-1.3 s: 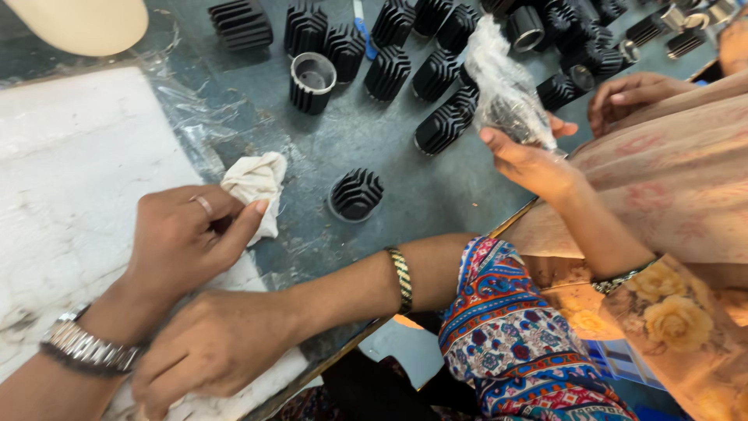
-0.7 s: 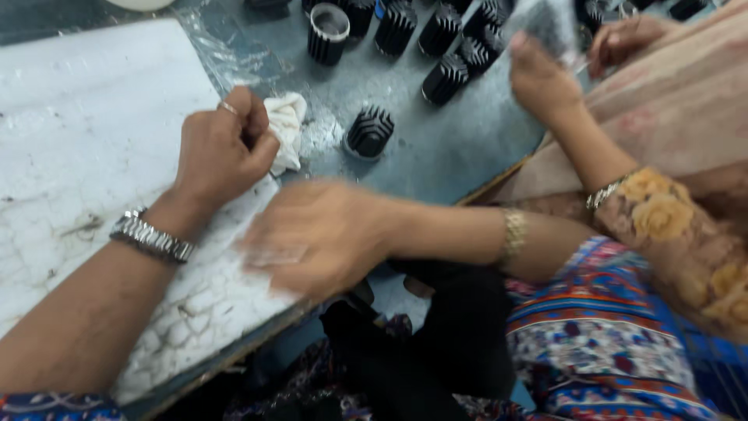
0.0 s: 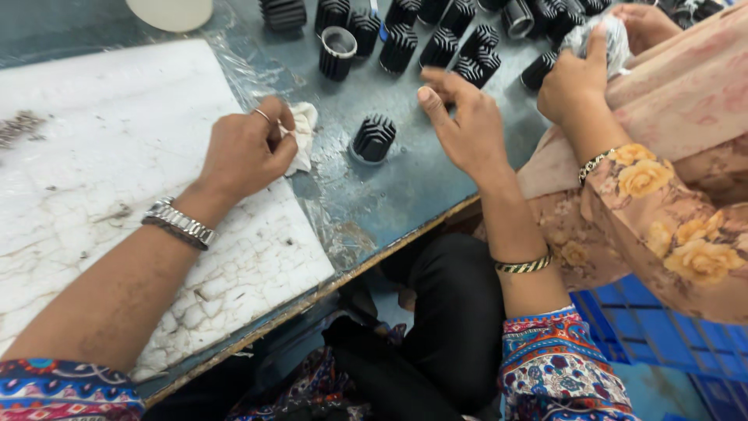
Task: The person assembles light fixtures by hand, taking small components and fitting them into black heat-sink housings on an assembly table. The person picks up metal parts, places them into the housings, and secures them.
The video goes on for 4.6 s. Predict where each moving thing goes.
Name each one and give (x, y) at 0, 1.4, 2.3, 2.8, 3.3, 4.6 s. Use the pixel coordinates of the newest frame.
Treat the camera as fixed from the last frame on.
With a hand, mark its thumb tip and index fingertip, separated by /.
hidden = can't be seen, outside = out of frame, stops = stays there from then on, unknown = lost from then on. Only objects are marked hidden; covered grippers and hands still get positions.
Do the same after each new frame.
right hand: (419, 89)/(426, 71) outside (430, 277)/(371, 122) (438, 356)/(369, 232) (446, 398)/(371, 295) (433, 399)/(351, 314)

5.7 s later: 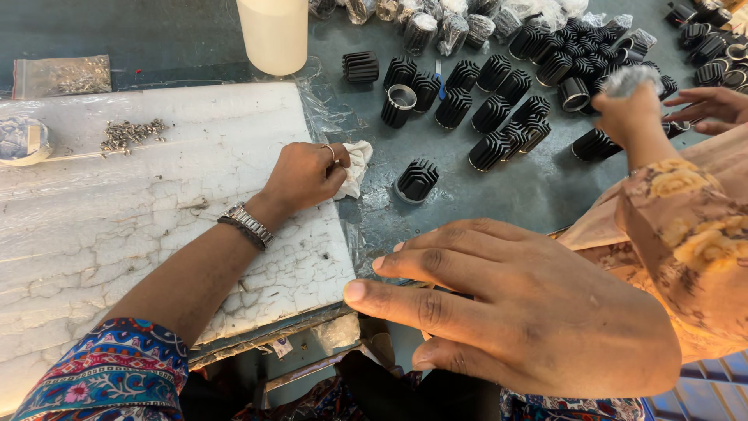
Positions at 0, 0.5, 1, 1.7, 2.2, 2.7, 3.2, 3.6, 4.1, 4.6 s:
right hand: (416, 376)/(352, 282) (424, 370)/(359, 288) (421, 369)/(357, 290) (416, 370)/(352, 295) (412, 372)/(346, 293) (408, 369)/(340, 292) (402, 367)/(336, 291) (403, 367)/(336, 293) (412, 357)/(349, 286) (425, 354)/(367, 283)

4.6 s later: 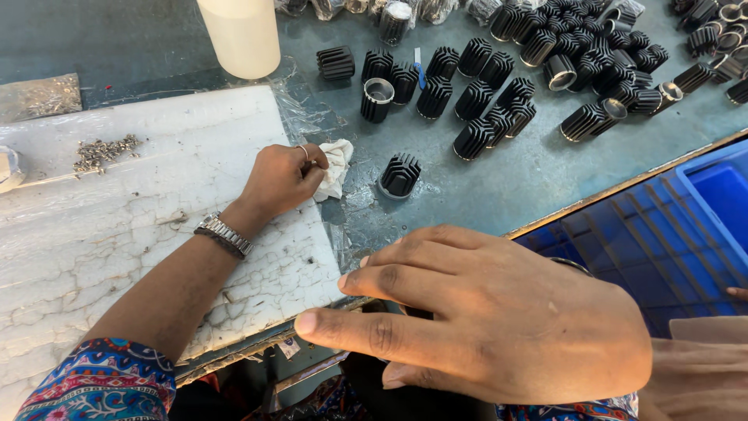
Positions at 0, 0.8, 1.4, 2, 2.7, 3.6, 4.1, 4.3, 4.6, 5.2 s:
black finned heat-sink housing: (400, 174) (400, 174) (400, 174) (400, 174) (386, 162) (387, 152) (401, 160) (392, 166) (387, 176) (388, 179)
left hand: (319, 169)/(322, 165) (319, 176)/(322, 167) (314, 163)/(322, 160) (351, 146)/(332, 144) (400, 169)/(390, 139) (377, 153)/(389, 128) (392, 174)/(407, 136) (385, 188)/(401, 139) (376, 196)/(390, 165) (372, 191)/(388, 159)
right hand: (380, 387)/(308, 318) (357, 253)/(310, 178) (432, 206)/(424, 187) (468, 126)/(434, 130) (437, 137)/(414, 141) (416, 170)/(406, 145) (405, 171)/(401, 162) (406, 168)/(403, 161) (405, 168)/(398, 159) (400, 176)/(397, 169)

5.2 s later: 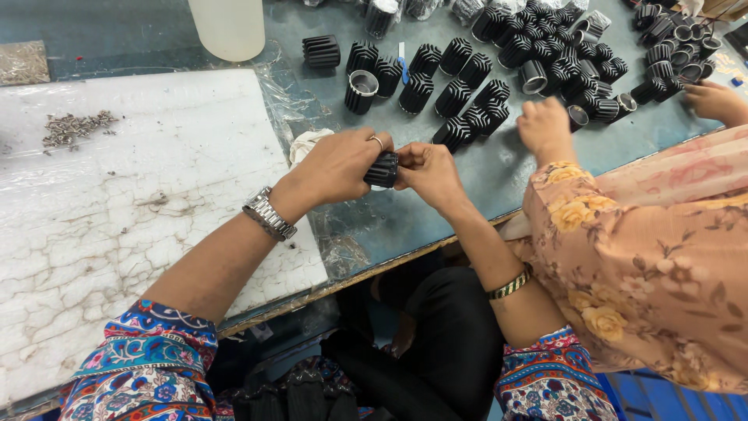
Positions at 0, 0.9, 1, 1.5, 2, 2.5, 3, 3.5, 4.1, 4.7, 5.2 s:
left hand: (365, 182)/(383, 151) (376, 193)/(371, 146) (376, 192)/(372, 145) (372, 191)/(374, 145) (384, 193)/(371, 151) (378, 192)/(365, 151) (362, 195)/(367, 152) (374, 194)/(377, 147) (380, 187)/(372, 154) (382, 189)/(369, 168) (384, 176)/(371, 161)
right hand: (392, 167)/(389, 160) (397, 157)/(389, 144) (399, 156)/(391, 143) (396, 163)/(394, 146) (397, 151)/(396, 141) (393, 152)/(392, 150) (399, 152)/(392, 155) (394, 159)/(394, 146) (397, 160)/(398, 152) (397, 163)/(387, 144) (399, 157)/(388, 136)

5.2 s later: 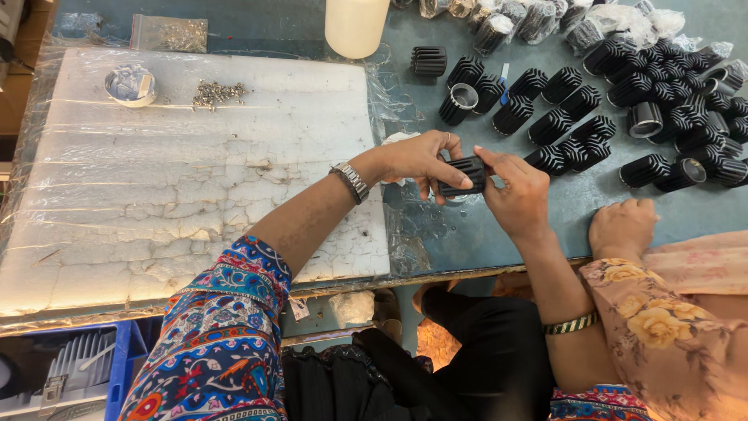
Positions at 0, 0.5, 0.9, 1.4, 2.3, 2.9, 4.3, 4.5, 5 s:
left hand: (466, 183)/(455, 168) (454, 183)/(452, 170) (464, 184)/(458, 171) (461, 211)/(447, 202) (453, 218)/(458, 188) (450, 204)/(465, 167) (466, 183)/(462, 150) (474, 183)/(464, 152) (461, 158)/(476, 148)
right hand: (484, 169)/(478, 147) (480, 169)/(472, 154) (487, 168)/(485, 155) (476, 165)/(470, 158) (477, 171)/(479, 158) (496, 163)/(489, 148) (469, 176)/(470, 154) (471, 176)/(470, 156) (484, 170)/(478, 150)

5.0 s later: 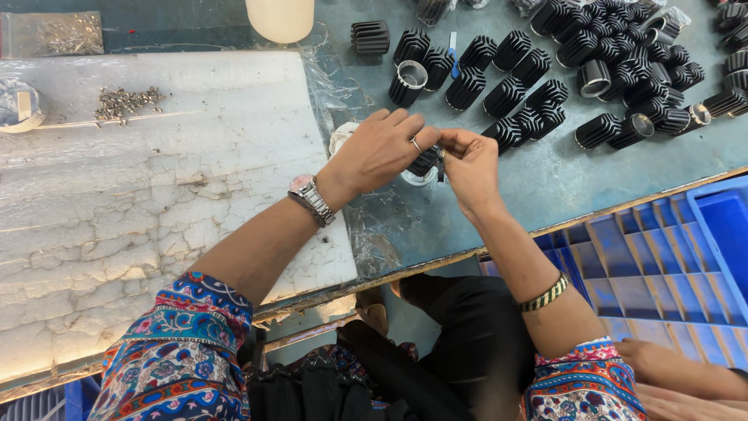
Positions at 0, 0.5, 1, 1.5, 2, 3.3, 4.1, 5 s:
black finned heat-sink housing: (425, 159) (411, 151) (411, 155) (406, 158) (409, 157) (407, 138) (387, 124) (372, 96)
thin dark strip of tape: (441, 166) (430, 149) (438, 147) (436, 158) (431, 144) (436, 141) (413, 147) (402, 141)
left hand: (413, 147)/(427, 135) (408, 164)/(414, 131) (406, 164)/(417, 134) (405, 163)/(411, 140) (406, 159)/(415, 137) (410, 147)/(403, 111) (397, 125)/(384, 101) (391, 118)/(365, 79)
right hand: (438, 155)/(430, 134) (433, 160)/(436, 121) (448, 151)/(440, 124) (433, 155)/(426, 142) (433, 140)/(428, 128) (443, 133)/(441, 134) (426, 154)/(419, 144) (415, 139)/(407, 114)

